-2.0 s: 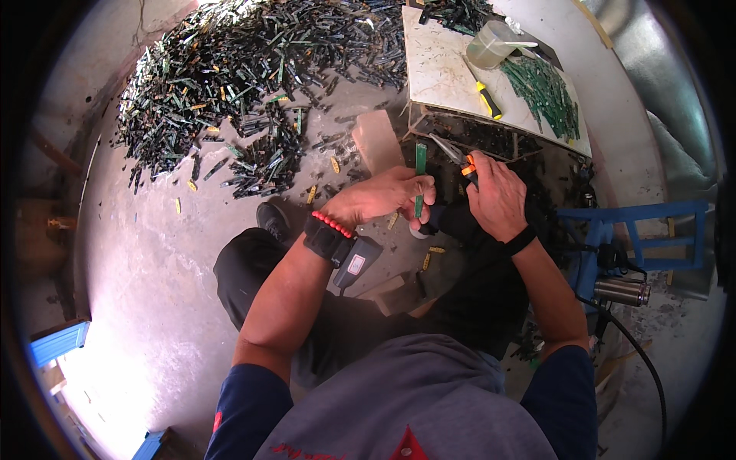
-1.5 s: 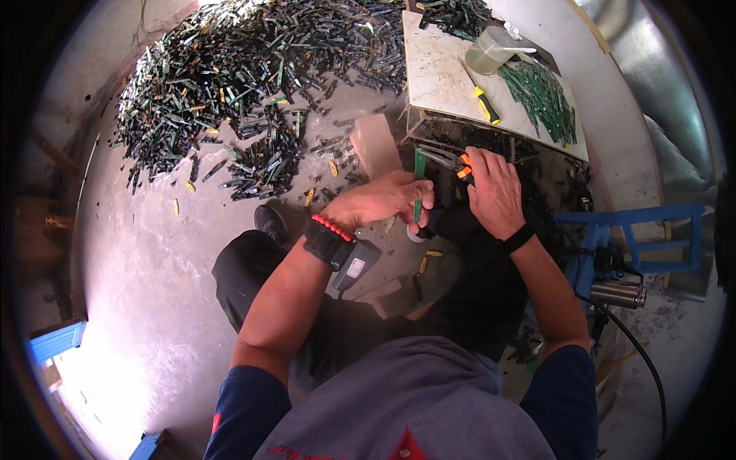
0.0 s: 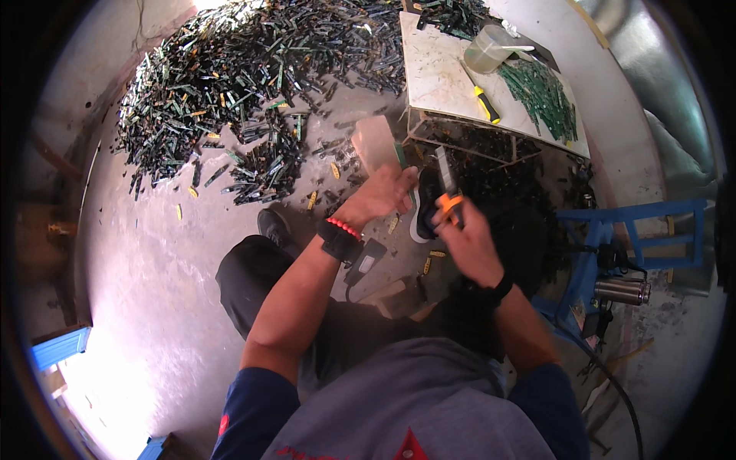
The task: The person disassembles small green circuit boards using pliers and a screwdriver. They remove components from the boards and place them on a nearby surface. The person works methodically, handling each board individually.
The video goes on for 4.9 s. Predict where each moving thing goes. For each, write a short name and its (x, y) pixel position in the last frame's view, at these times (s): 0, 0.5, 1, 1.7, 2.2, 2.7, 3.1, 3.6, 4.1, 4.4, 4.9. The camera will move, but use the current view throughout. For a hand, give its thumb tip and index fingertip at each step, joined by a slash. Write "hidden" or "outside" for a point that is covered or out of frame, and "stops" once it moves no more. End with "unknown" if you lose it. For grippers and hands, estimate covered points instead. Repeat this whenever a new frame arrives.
narrow green circuit board: (403, 163) (419, 173) (427, 172) (438, 126) (435, 114) (426, 122) (428, 122) (425, 121) (427, 116) (426, 116) (420, 112)
orange and black needle-nose pliers: (450, 202) (509, 115) (502, 98) (507, 109) stops
pale green toothbrush: (512, 47) (512, 47) (512, 47) (512, 47) (512, 47) (517, 41) (521, 48) (516, 63) (511, 65) (519, 60) (516, 60)
left hand: (415, 180)/(406, 184) (433, 171)/(427, 193) (440, 169)/(432, 192) (442, 133)/(447, 154) (424, 121)/(431, 146) (420, 127)/(426, 151) (422, 127)/(428, 150) (419, 125)/(427, 147) (421, 120)/(427, 142) (421, 119)/(426, 140) (414, 114)/(421, 136)
right hand: (443, 217)/(443, 206) (504, 121)/(517, 119) (493, 98)/(491, 105) (437, 112)/(434, 119) (454, 89)/(452, 103) (517, 46)/(540, 52) (529, 43)/(528, 47) (529, 91)/(525, 91) (524, 93)/(520, 94) stops

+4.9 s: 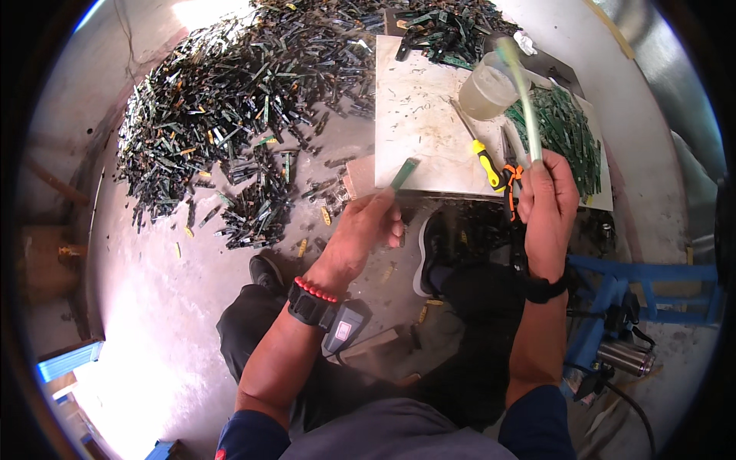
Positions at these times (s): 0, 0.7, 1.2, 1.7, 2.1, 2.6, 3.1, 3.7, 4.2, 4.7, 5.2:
narrow green circuit board: (396, 185) (388, 180) (398, 170) (390, 173) (390, 172) (390, 176) (392, 176) (393, 174) (392, 173) (390, 174) (406, 182)
pale green toothbrush: (528, 112) (435, 194) (442, 186) (427, 195) (441, 184) (427, 193) (440, 188) (434, 191) (422, 203) (446, 188) (436, 158)
left hand: (387, 189)/(397, 216) (371, 181)/(390, 201) (371, 180)/(384, 205) (372, 179)/(383, 209) (371, 180)/(380, 209) (366, 181)/(379, 205) (369, 181)/(379, 205) (371, 181)/(376, 205) (371, 186)/(376, 209) (373, 182)/(379, 206) (373, 188)/(378, 210)
right hand: (538, 161)/(527, 157) (461, 219)/(461, 223) (464, 215)/(459, 225) (453, 222)/(452, 232) (464, 210)/(463, 211) (452, 224)/(451, 233) (463, 218)/(461, 223) (463, 215)/(461, 221) (463, 218)/(463, 221) (470, 213)/(470, 214) (440, 200)/(448, 191)

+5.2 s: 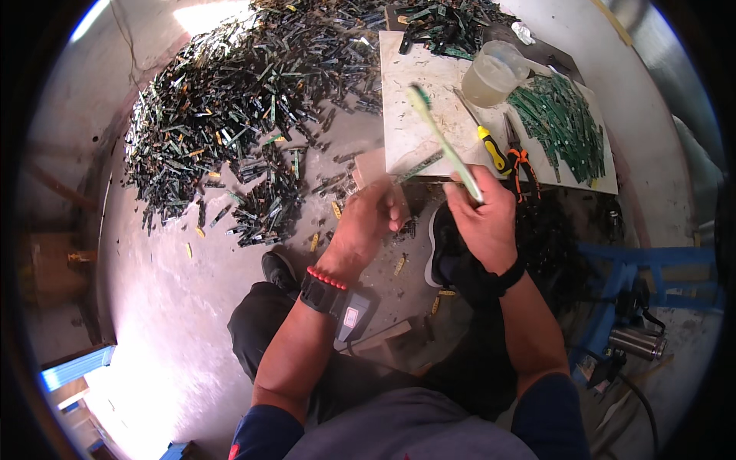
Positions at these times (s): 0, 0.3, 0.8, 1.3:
narrow green circuit board: (416, 169) (415, 172) (412, 178) (388, 170)
pale green toothbrush: (445, 144) (381, 171) (447, 127) (443, 117)
right hand: (451, 185)/(458, 176) (411, 194)/(416, 194) (427, 161)/(425, 175) (446, 150)/(438, 171)

